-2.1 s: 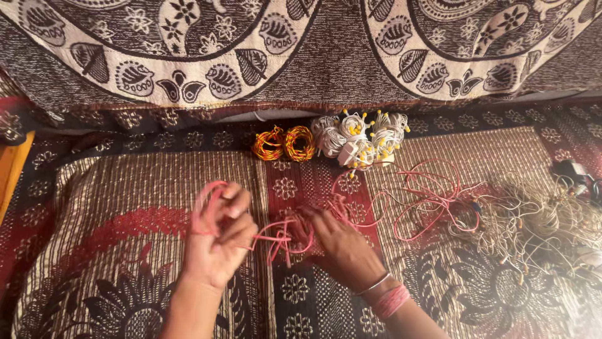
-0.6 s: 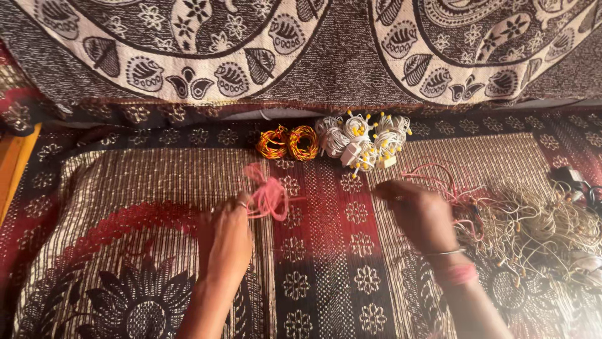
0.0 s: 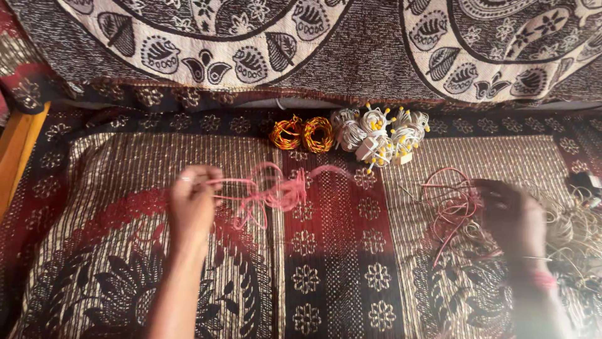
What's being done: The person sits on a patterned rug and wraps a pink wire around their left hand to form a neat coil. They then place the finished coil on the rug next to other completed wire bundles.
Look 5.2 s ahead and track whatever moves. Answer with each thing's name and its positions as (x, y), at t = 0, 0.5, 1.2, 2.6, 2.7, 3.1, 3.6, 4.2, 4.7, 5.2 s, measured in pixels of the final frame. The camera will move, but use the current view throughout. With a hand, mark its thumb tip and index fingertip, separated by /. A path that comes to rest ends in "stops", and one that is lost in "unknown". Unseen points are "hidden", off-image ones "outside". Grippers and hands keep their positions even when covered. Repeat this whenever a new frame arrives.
pink wire: (280, 193) (303, 191) (274, 193) (301, 189) (301, 197) (249, 156) (205, 164) (277, 175) (273, 173) (255, 160)
left hand: (207, 188)/(217, 175) (275, 196)/(283, 180) (258, 178)/(258, 179) (294, 234)/(291, 194) (285, 230)/(284, 210) (178, 161)/(185, 163) (179, 162)/(196, 173) (247, 172)/(272, 186) (220, 162)/(243, 189) (226, 159)/(247, 172)
right hand: (486, 191)/(476, 181) (335, 215)/(328, 187) (362, 205)/(368, 195) (388, 187)/(400, 189) (394, 183)/(407, 186) (487, 169)/(489, 167) (552, 190)/(550, 196) (381, 213)/(371, 184) (390, 210)/(374, 201) (519, 177)/(510, 176)

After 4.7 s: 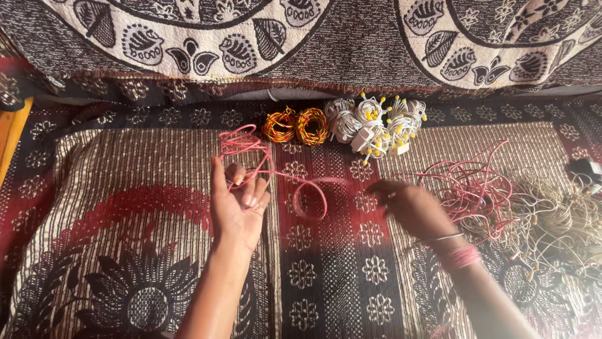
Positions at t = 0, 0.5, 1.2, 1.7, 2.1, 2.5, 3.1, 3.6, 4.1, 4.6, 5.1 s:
pink wire: (268, 169) (249, 157) (296, 191) (290, 207) (270, 175) (300, 214) (313, 206) (337, 210) (325, 215) (321, 197) (378, 217)
left hand: (213, 159)/(236, 186) (218, 156)/(241, 169) (292, 221)/(301, 214) (275, 217)/(283, 217) (119, 195)/(153, 202) (150, 198)/(185, 191) (219, 196)/(236, 165) (235, 196)/(216, 173) (324, 232)/(315, 222) (160, 215)/(179, 218) (227, 247)/(192, 217)
right hand: (388, 205)/(372, 196) (519, 169)/(510, 168) (356, 265)/(357, 241) (353, 220)/(373, 174) (419, 176)/(428, 166) (469, 176)/(475, 164) (335, 231)/(354, 176) (334, 234)/(356, 187) (332, 242)/(344, 205) (425, 186)/(433, 169) (403, 239)/(408, 222)

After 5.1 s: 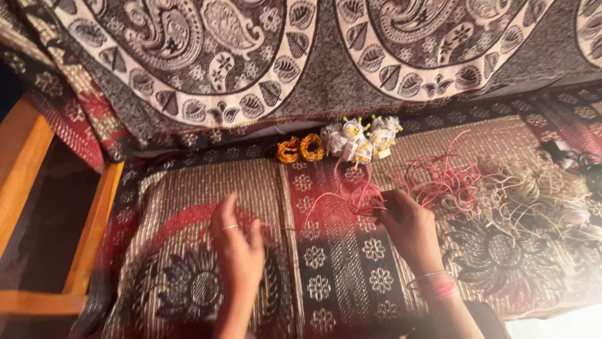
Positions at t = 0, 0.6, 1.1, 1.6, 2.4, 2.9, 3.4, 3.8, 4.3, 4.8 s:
pink wire: (359, 196) (311, 201) (275, 204) (266, 204) (311, 188) (311, 190) (310, 208) (305, 198) (335, 206) (322, 215)
left hand: (256, 221)/(233, 199) (315, 217)/(310, 205) (260, 193)/(256, 182) (227, 205)/(198, 196) (300, 223)/(300, 220) (244, 214)/(243, 205) (247, 214)/(246, 204) (266, 211)/(277, 207) (302, 226)/(300, 213) (316, 223)/(308, 221)
right hand: (379, 209)/(383, 197) (332, 221)/(331, 201) (361, 201)/(354, 191) (451, 159)/(453, 153) (327, 226)/(315, 198) (459, 155)/(445, 154) (503, 157)/(500, 150) (368, 213)/(352, 200) (326, 229)/(330, 229) (321, 245)/(320, 239)

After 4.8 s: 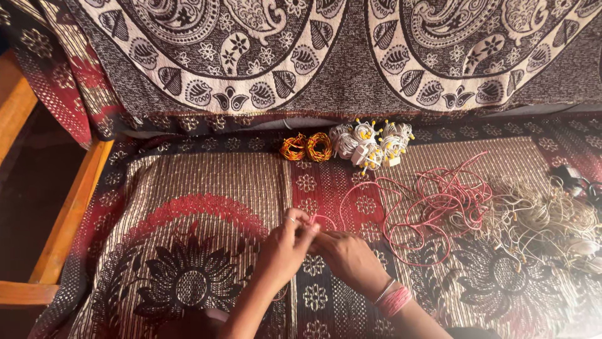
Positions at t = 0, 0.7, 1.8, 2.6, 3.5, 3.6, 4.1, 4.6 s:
pink wire: (322, 219) (325, 191) (307, 194) (336, 201) (320, 221) (318, 220) (312, 218) (329, 212)
left hand: (314, 228)/(306, 224) (250, 197)/(246, 202) (281, 199)/(288, 190) (299, 212)/(309, 223) (320, 224)/(320, 222) (316, 223)/(316, 219) (312, 224)/(315, 232) (308, 221)/(307, 236)
right hand: (317, 251)/(317, 245) (447, 188)/(441, 187) (337, 221)/(327, 188) (377, 198)/(371, 194) (325, 237)/(318, 208) (324, 240)/(316, 207) (320, 239)/(310, 205) (377, 203)/(364, 197)

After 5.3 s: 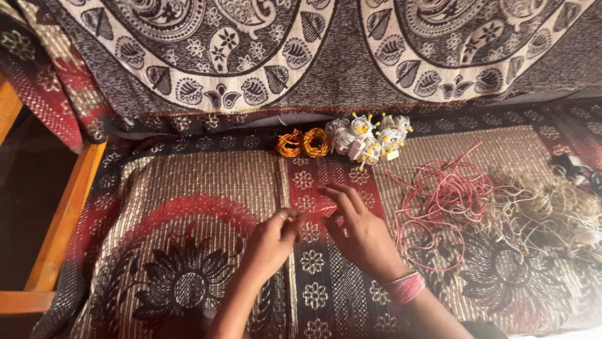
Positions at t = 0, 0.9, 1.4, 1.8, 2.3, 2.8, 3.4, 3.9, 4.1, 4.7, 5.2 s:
pink wire: (318, 209) (322, 192) (321, 182) (275, 245) (312, 211) (310, 211) (333, 219) (313, 192) (336, 196) (345, 205) (280, 220)
left hand: (298, 224)/(301, 223) (283, 205)/(300, 213) (283, 214)/(292, 171) (254, 192)/(261, 175) (297, 214)/(300, 228) (302, 215)/(306, 228) (320, 238)/(329, 255) (280, 198)/(298, 219) (300, 217)/(317, 241) (314, 232)/(324, 250) (256, 191)/(265, 179)
right hand: (325, 223)/(323, 193) (354, 200)/(351, 195) (351, 192)/(354, 188) (297, 267)/(298, 258) (324, 229)/(324, 192) (325, 221)/(318, 207) (354, 206)/(345, 202) (335, 219)/(339, 197) (371, 209)/(366, 191) (384, 189)/(376, 182) (307, 245)/(298, 230)

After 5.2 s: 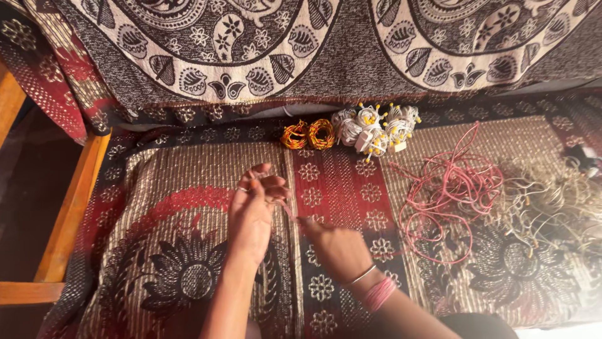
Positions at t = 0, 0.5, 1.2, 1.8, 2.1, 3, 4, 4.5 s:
pink wire: (288, 210) (303, 229) (324, 218) (335, 202) (321, 178) (266, 238) (323, 192) (328, 188)
left hand: (263, 181)/(272, 169) (290, 192)/(309, 197) (310, 199)/(337, 227) (326, 207)/(344, 226) (293, 185)/(314, 200) (231, 173)/(265, 175) (305, 195)/(316, 207) (309, 196)/(321, 211)
right hand: (315, 235)/(306, 220) (302, 267)/(307, 256) (338, 209)/(346, 202) (347, 193)/(349, 193) (346, 180)/(352, 188) (273, 273)/(283, 270) (336, 196)/(324, 211) (336, 196)/(338, 189)

